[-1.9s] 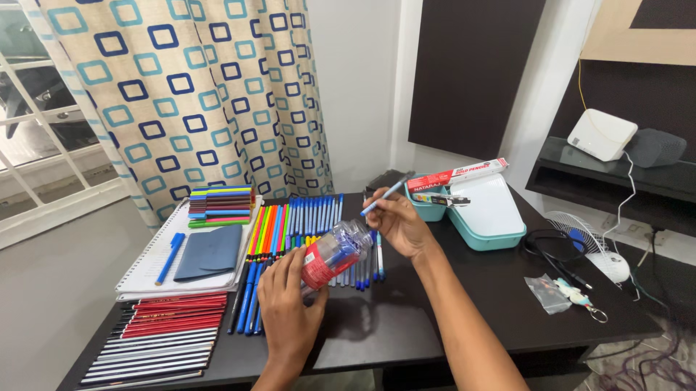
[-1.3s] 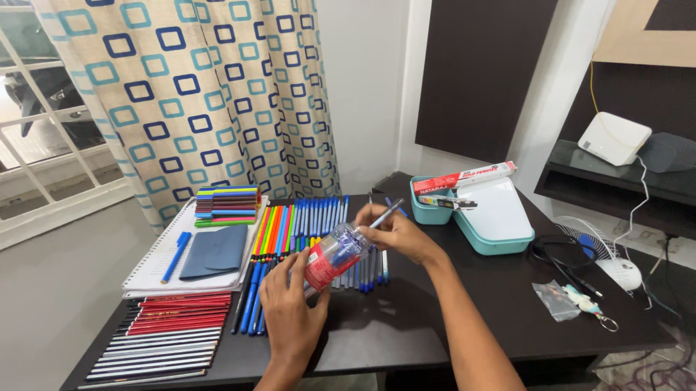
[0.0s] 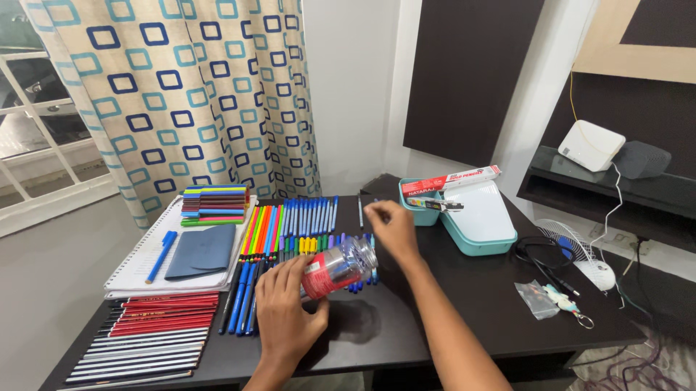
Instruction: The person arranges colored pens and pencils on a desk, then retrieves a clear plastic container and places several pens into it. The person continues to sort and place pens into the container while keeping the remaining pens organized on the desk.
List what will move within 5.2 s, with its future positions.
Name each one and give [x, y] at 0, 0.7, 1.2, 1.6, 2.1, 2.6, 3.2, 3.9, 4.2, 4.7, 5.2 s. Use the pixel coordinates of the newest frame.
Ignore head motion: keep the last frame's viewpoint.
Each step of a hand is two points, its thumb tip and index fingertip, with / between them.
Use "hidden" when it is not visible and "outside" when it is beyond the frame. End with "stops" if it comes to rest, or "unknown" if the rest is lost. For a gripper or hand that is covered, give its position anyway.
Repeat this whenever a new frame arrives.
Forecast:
clear plastic jar with red label: [335, 269] [337, 270] [336, 271] [336, 271] [333, 266] [331, 265] [320, 258] [318, 258] [321, 259] [331, 267] [333, 265]
pale blue pen with gray cap: [360, 212] [363, 213] [372, 226] [380, 228] [378, 200] [372, 213] [354, 216] hidden hidden hidden hidden
left hand: [321, 298]/[307, 257] [321, 299]/[310, 258] [321, 299]/[310, 258] [321, 299]/[310, 257] [318, 296]/[306, 256] [320, 294]/[304, 255] [309, 287]/[290, 252] [309, 287]/[288, 253] [311, 288]/[290, 252] [317, 293]/[304, 255] [317, 292]/[304, 255]
right hand: [367, 209]/[368, 205] [366, 223]/[374, 227] [380, 232]/[391, 234] [386, 234]/[385, 217] [376, 205]/[384, 178] [367, 217]/[377, 173] [352, 228]/[357, 182] [352, 231]/[353, 231] [361, 213]/[355, 221] [343, 219]/[339, 211] [334, 219]/[338, 221]

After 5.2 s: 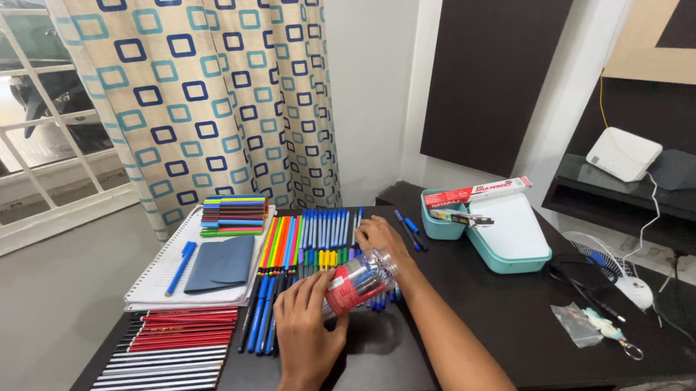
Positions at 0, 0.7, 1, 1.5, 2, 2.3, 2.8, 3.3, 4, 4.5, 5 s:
clear plastic jar with red label: [358, 282] [359, 284] [358, 284] [345, 277] [340, 276] [340, 273] [338, 269] [336, 267] [337, 270] [352, 283] [352, 280]
pale pen with blue cap: [359, 222] [376, 216] [383, 214] [380, 201] [372, 212] [369, 219] [364, 222] [359, 220] hidden hidden hidden
pale blue pen with gray cap: [353, 228] [353, 228] [353, 228] [353, 228] hidden hidden hidden hidden hidden [354, 228] [368, 223]
left hand: [341, 311]/[328, 271] [342, 313]/[330, 272] [341, 313]/[328, 272] [342, 306]/[315, 268] [341, 304]/[309, 267] [339, 307]/[307, 267] [333, 300]/[307, 268] [333, 300]/[305, 267] [331, 301]/[307, 269] [341, 313]/[323, 275] [340, 311]/[321, 274]
right hand: [356, 231]/[359, 233] [368, 233]/[375, 231] [372, 226]/[376, 223] [381, 208]/[397, 193] [369, 219]/[373, 180] [367, 217]/[367, 188] [366, 217]/[372, 195] [355, 225]/[357, 209] [370, 201]/[357, 219] [360, 237]/[351, 234] [369, 234]/[369, 234]

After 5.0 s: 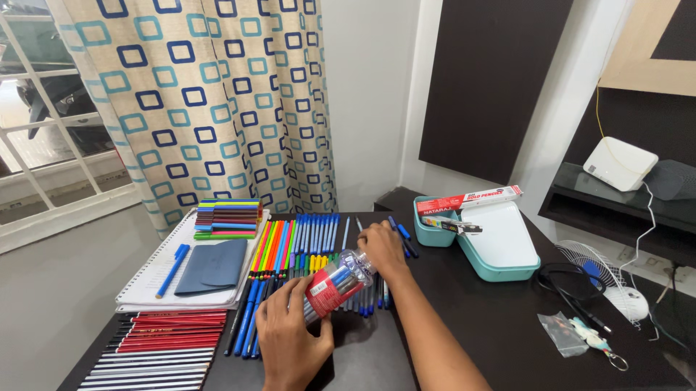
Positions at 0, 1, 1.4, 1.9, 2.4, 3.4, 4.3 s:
clear plastic jar with red label: [338, 283] [332, 279] [325, 272] [319, 269] [317, 268] [326, 274] [336, 279]
pale blue pen with gray cap: [360, 227] [374, 206] [365, 209] [344, 221] hidden hidden hidden
light blue pen: [346, 232] [346, 232] hidden hidden hidden [356, 227] [373, 204]
left hand: [326, 314]/[307, 277] [322, 310]/[302, 276] [320, 303]/[293, 270] [317, 301]/[288, 269] [318, 301]/[288, 268] [323, 305]/[295, 271] [329, 309]/[305, 273]
right hand: [361, 238]/[361, 238] [367, 215]/[407, 187] [365, 214]/[387, 174] [349, 219]/[346, 198] [343, 234]/[339, 230] [359, 239]/[362, 240] [369, 219]/[369, 203]

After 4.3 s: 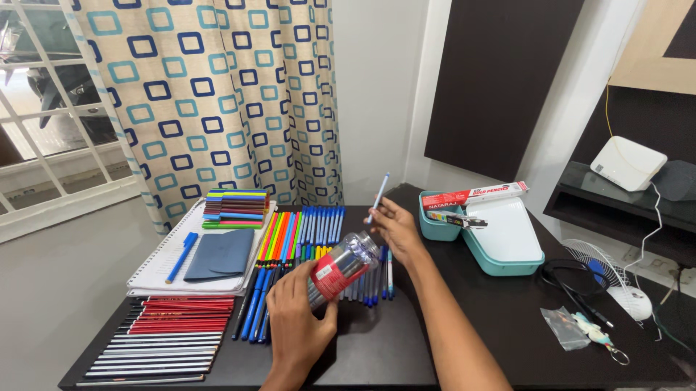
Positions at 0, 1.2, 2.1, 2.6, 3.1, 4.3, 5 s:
clear plastic jar with red label: [341, 268] [331, 260] [348, 277] [342, 272] [340, 272] [328, 261] [327, 260]
pale pen with blue cap: [340, 223] [340, 223] [340, 223] [338, 221] [353, 219] [378, 199] [348, 210]
left hand: [334, 298]/[311, 262] [332, 293]/[298, 258] [336, 307]/[321, 267] [333, 303]/[314, 264] [332, 302]/[313, 264] [325, 294]/[297, 259] [325, 293]/[295, 257]
right hand: [373, 212]/[374, 197] [356, 227]/[346, 217] [367, 213]/[366, 211] [342, 235]/[339, 232] [356, 234]/[363, 236] [375, 204]/[408, 174] [350, 210]/[357, 183]

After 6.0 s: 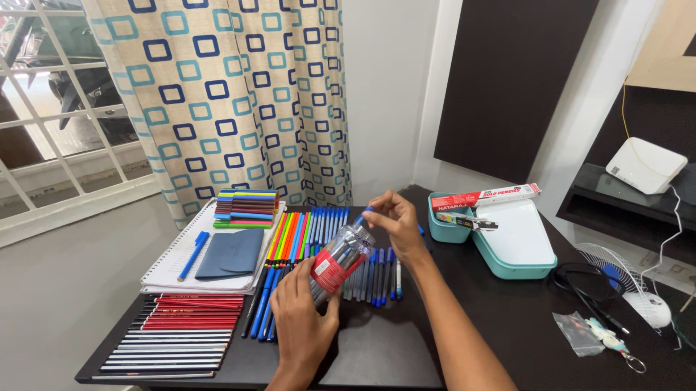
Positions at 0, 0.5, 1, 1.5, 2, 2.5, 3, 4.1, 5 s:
clear plastic jar with red label: [339, 262] [337, 258] [339, 260] [357, 277] [351, 271] [351, 273] [343, 265] [337, 261] [345, 267]
pale pen with blue cap: [344, 222] [344, 222] [344, 222] [344, 222] [358, 220] [382, 223] [387, 204] [356, 224] hidden
left hand: [336, 292]/[309, 258] [334, 292]/[305, 258] [336, 293]/[307, 258] [347, 308]/[330, 266] [342, 303]/[323, 263] [342, 303]/[324, 264] [337, 294]/[312, 260] [336, 294]/[305, 258] [340, 297]/[315, 262]
right hand: [365, 215]/[372, 209] [359, 226]/[360, 222] [373, 212]/[360, 231] [355, 234]/[350, 230] [356, 233]/[355, 226] [386, 235]/[389, 233] [378, 214]/[419, 178] [361, 222]/[361, 216] [405, 190]/[375, 219]

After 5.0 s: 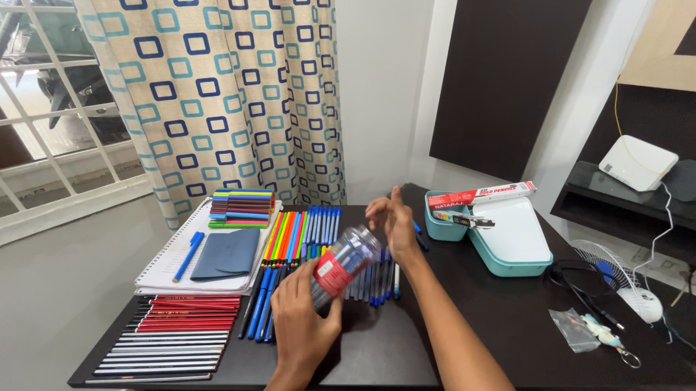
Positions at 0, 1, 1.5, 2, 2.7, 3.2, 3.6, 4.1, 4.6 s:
pale pen with blue cap: [337, 224] [347, 219] [368, 221] [375, 224] [376, 199] [370, 198] [356, 208] [352, 224] hidden
right hand: [402, 188]/[373, 217] [355, 233]/[359, 232] [377, 229]/[386, 231] [383, 233]/[381, 221] [372, 207]/[406, 172] [368, 208]/[391, 166] [357, 218]/[365, 181] [362, 229]/[357, 226] [369, 220]/[364, 213]

